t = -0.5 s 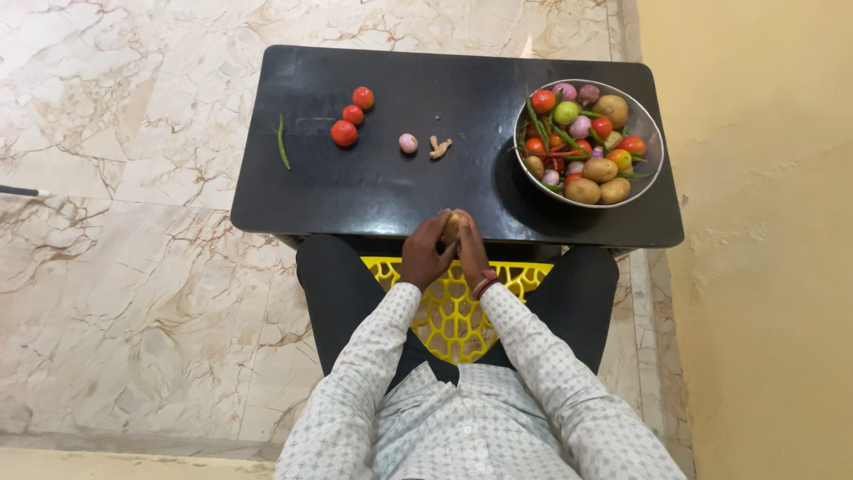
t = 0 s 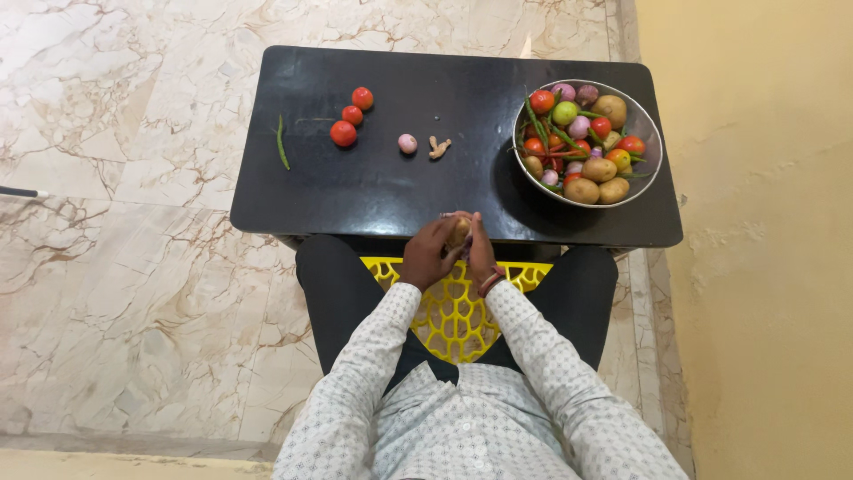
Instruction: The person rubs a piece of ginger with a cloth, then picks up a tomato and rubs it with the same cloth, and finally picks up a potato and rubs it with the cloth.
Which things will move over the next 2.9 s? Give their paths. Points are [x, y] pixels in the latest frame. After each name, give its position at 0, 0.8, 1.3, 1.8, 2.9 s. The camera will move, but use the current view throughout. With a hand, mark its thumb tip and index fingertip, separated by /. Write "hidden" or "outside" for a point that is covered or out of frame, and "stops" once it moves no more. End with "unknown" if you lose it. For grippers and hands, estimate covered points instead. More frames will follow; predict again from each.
right hand: [479, 215]/[454, 213] [477, 209]/[452, 206] [481, 208]/[450, 202] [472, 210]/[441, 208] [466, 226]/[451, 214]

